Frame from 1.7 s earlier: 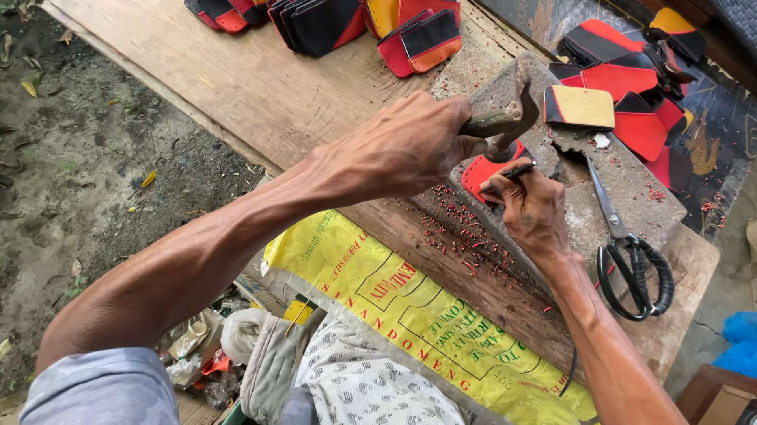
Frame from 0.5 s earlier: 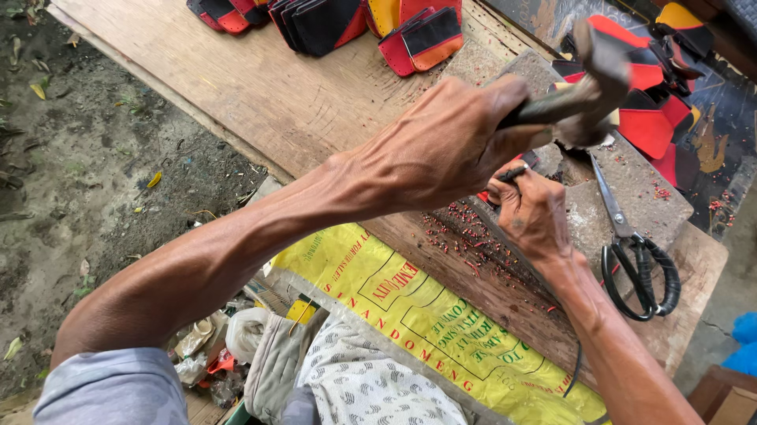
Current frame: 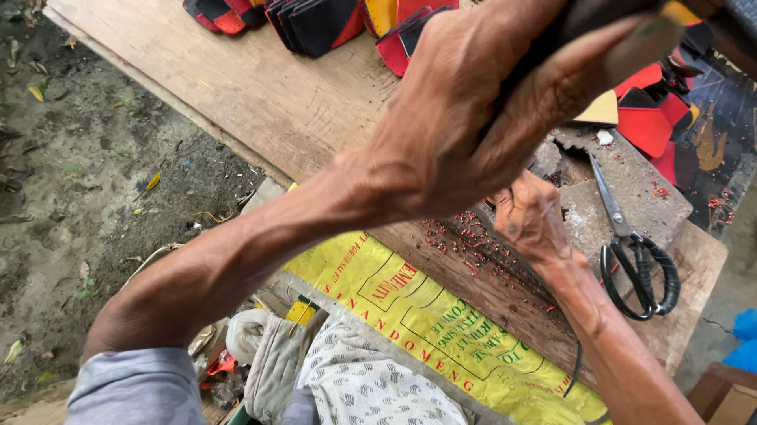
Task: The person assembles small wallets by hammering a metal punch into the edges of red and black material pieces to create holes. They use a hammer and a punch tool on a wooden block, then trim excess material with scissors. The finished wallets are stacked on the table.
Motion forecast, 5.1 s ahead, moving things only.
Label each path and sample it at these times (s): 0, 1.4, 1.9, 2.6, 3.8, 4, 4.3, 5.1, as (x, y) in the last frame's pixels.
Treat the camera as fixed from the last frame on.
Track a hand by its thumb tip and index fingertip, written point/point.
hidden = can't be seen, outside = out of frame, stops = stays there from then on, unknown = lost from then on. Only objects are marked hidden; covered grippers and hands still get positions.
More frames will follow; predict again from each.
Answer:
metal hammer with dark handle: (597, 18) (452, 157) (455, 158) (527, 157) (464, 167) (462, 164) (462, 164) (519, 131)
metal hole punch: hidden (530, 181) (522, 185) (513, 193) (529, 170) (525, 171) (524, 172) (513, 178)
red and black leather wallet piece: hidden (505, 163) (504, 163) (511, 147) (508, 161) (507, 160) (506, 158) (494, 182)
left hand: (560, 91)/(559, 65) (447, 172)/(427, 166) (453, 169)/(428, 171) (531, 163)/(506, 158) (452, 185)/(434, 175) (454, 181)/(431, 175) (453, 182)/(431, 175) (523, 152)/(495, 151)
right hand: (496, 180)/(501, 184) (515, 184)/(509, 192) (510, 187)/(506, 191) (507, 191)/(506, 197) (510, 171)/(509, 179) (511, 177)/(505, 183) (507, 178)/(503, 182) (498, 180)/(497, 181)

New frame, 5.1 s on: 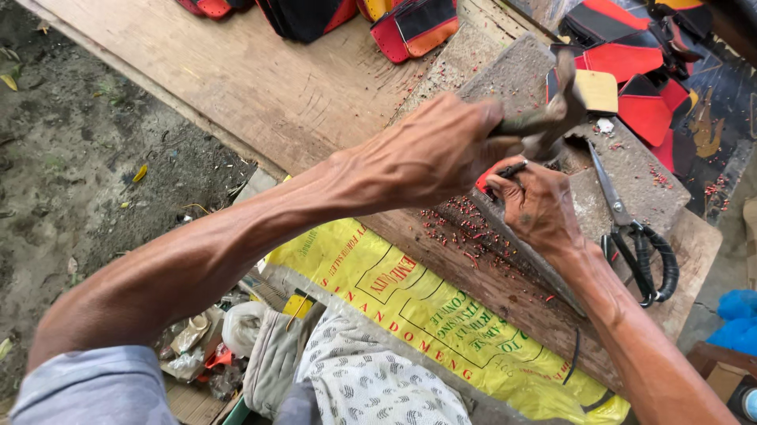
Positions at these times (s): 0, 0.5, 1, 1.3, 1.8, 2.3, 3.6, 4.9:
metal hammer with dark handle: (523, 123) (541, 108) (485, 134) (424, 124) (399, 100) stops
metal hole punch: (510, 170) (504, 172) (503, 180) (537, 165) (548, 187) (569, 192) (586, 137) (572, 152)
red and black leather wallet piece: (491, 175) (489, 171) (483, 175) (494, 163) (501, 145) outside (311, 21) (311, 21)
tan and black leather wallet piece: (590, 91) (590, 91) (590, 91) (590, 91) (590, 91) (590, 91) (511, 151) (496, 176)
left hand: (524, 144)/(494, 143) (526, 130)/(486, 124) (471, 156)/(454, 152) (421, 133)/(423, 117) (492, 190)/(492, 154) outside (500, 146)/(503, 127) (487, 184)/(488, 170)
right hand: (494, 172)/(494, 174) (491, 176)/(490, 179) (492, 182)/(500, 182) (519, 161)/(510, 176) (563, 177)/(545, 174) (580, 185)/(565, 179) (565, 136)/(548, 145) (528, 159)/(537, 155)

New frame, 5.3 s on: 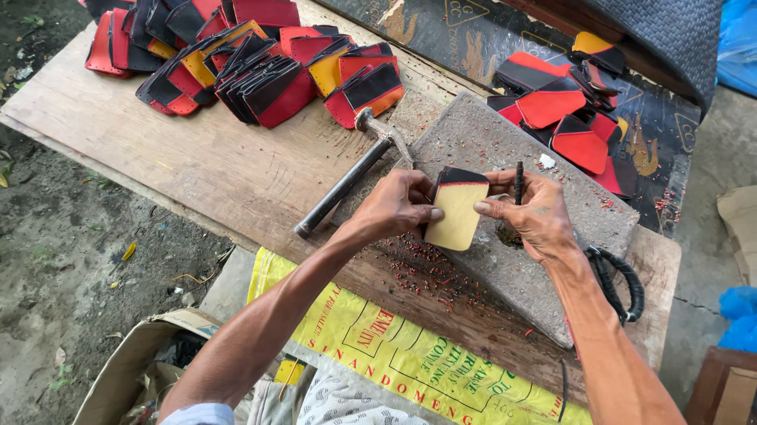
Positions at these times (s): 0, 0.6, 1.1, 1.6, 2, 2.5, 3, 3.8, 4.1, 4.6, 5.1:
metal hammer with dark handle: (360, 170) (360, 170) (360, 170) (360, 170) (360, 170) (360, 170) (360, 170) (352, 162) (336, 154) (345, 209) (358, 221)
metal hole punch: (519, 185) (511, 175) (615, 154) (587, 166) (573, 178) (456, 209) (454, 204) (445, 200) (440, 199) (434, 201) hidden
tan and black leather wallet piece: (455, 209) (458, 199) (451, 207) (445, 209) (451, 208) (453, 197) (453, 203) (455, 196) (454, 195) (445, 210) (439, 218)
left hand: (441, 213)/(439, 205) (437, 203)/(429, 184) (425, 215)/(445, 186) (424, 215)/(447, 181) (426, 218)/(448, 183) (424, 218)/(445, 187) (409, 187)/(411, 167) (355, 179)/(347, 167) (368, 158)/(357, 152) (411, 182)/(387, 176) (422, 187)/(414, 173)
right hand: (480, 207)/(485, 180) (474, 196)/(492, 186) (609, 145)/(590, 160) (576, 161)/(586, 162) (568, 167)/(561, 172) (439, 209)/(441, 210) (438, 207)/(437, 211) (425, 203)/(430, 210) (423, 204)/(428, 208) (423, 204)/(428, 209) (426, 205)/(433, 212)

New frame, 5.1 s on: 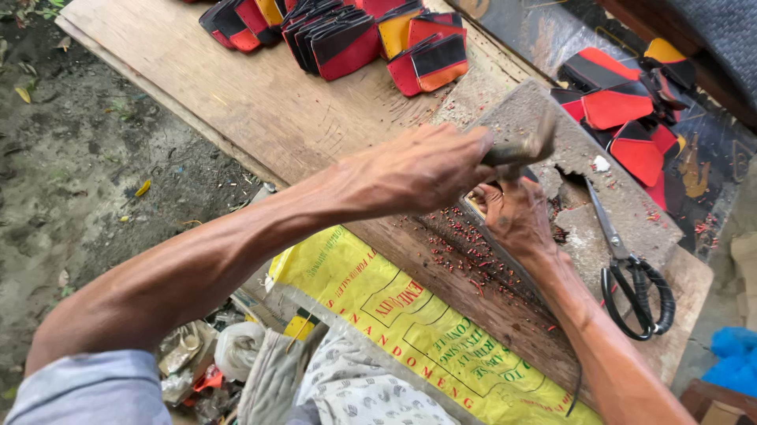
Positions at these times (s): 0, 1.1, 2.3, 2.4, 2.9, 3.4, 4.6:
metal hammer with dark handle: (506, 153) (564, 22) (534, 163) (523, 151) (625, 77) (546, 141) (495, 181)
metal hole punch: hidden hidden hidden (513, 192) (516, 195) (524, 191) (534, 182)
tan and black leather wallet piece: (478, 201) (490, 203) (490, 211) (493, 194) (499, 194) (503, 192) (503, 181)
left hand: (514, 150)/(502, 137) (584, 47)/(622, 15) (505, 176)/(490, 169) (506, 173)/(478, 164) (607, 108)/(579, 103) (515, 165)/(489, 159) (476, 203)/(461, 196)
right hand: (481, 180)/(486, 189) (491, 187)/(491, 194) (500, 194)/(499, 196) (499, 195)/(499, 194) (501, 195)/(500, 201) (506, 197)/(505, 198) (517, 188)/(513, 200)

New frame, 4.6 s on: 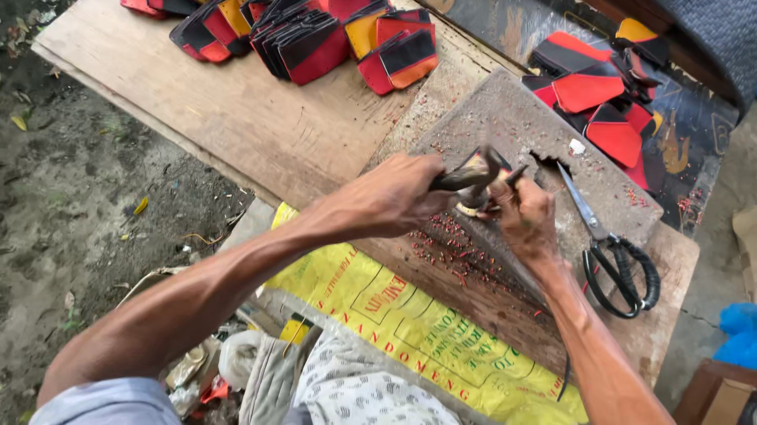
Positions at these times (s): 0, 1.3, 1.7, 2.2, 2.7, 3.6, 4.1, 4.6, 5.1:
metal hammer with dark handle: (452, 179) (437, 130) (420, 113) (483, 133) (471, 140) (584, 51) (478, 150) (503, 97) (476, 167)
metal hole punch: (511, 178) (480, 175) (481, 177) (472, 176) (479, 176) (479, 181) (479, 184) (481, 184) (491, 186)
tan and black leather wallet piece: (481, 179) (457, 181) (460, 183) (459, 197) (456, 192) (454, 197) (462, 193) (462, 187) (463, 205)
left hand: (449, 202)/(436, 197) (443, 156)/(429, 147) (438, 130)/(406, 124) (482, 147)/(456, 136) (460, 151)/(437, 152) (569, 87)/(576, 47) (464, 161)/(447, 159) (490, 119)/(474, 112) (466, 172)/(440, 174)
right hand: (494, 186)/(493, 198) (463, 175)/(465, 179) (462, 174)/(464, 181) (461, 177)/(463, 183) (459, 176)/(466, 178) (457, 182)/(458, 182) (468, 181)/(469, 185) (465, 183)/(471, 189) (475, 190)/(473, 192)

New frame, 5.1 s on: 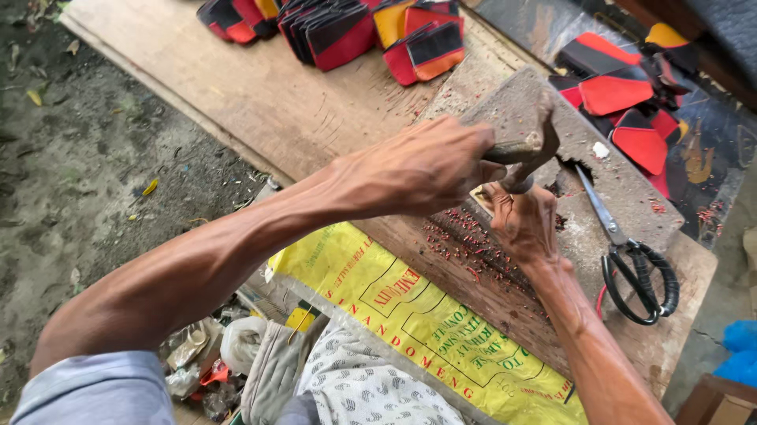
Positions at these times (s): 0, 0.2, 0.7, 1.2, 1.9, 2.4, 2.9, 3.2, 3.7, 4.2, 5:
metal hammer with dark handle: (506, 152) (502, 131) (487, 159) (487, 134) (630, 40) (512, 141) (599, 108) (593, 113) (491, 138) (463, 167) (485, 122)
metal hole punch: (514, 176) (518, 177) (523, 184) (521, 182) (525, 182) (528, 183) (523, 181) (521, 181) (516, 179) (577, 186) (554, 172)
tan and black leather wallet piece: (483, 194) (488, 180) (500, 183) (491, 178) (492, 183) (494, 186) (491, 184) (490, 183) (487, 182) (501, 179) (490, 166)
left hand: (496, 157)/(466, 158) (495, 151)/(464, 150) (466, 163)/(451, 164) (475, 148)/(457, 150) (606, 102)/(601, 69) (511, 154)/(476, 149) (585, 141)/(565, 113) (578, 140)/(556, 119) (484, 163)/(454, 159) (451, 180)/(432, 169) (464, 137)/(455, 122)
right hand: (497, 179)/(495, 181) (503, 177)/(503, 178) (510, 179)/(506, 188) (507, 179)/(504, 182) (504, 184)/(503, 188) (509, 179)/(507, 181) (510, 187)/(514, 198) (504, 197)/(507, 203) (500, 185)/(504, 190) (561, 175)/(552, 181) (557, 165)/(546, 169)

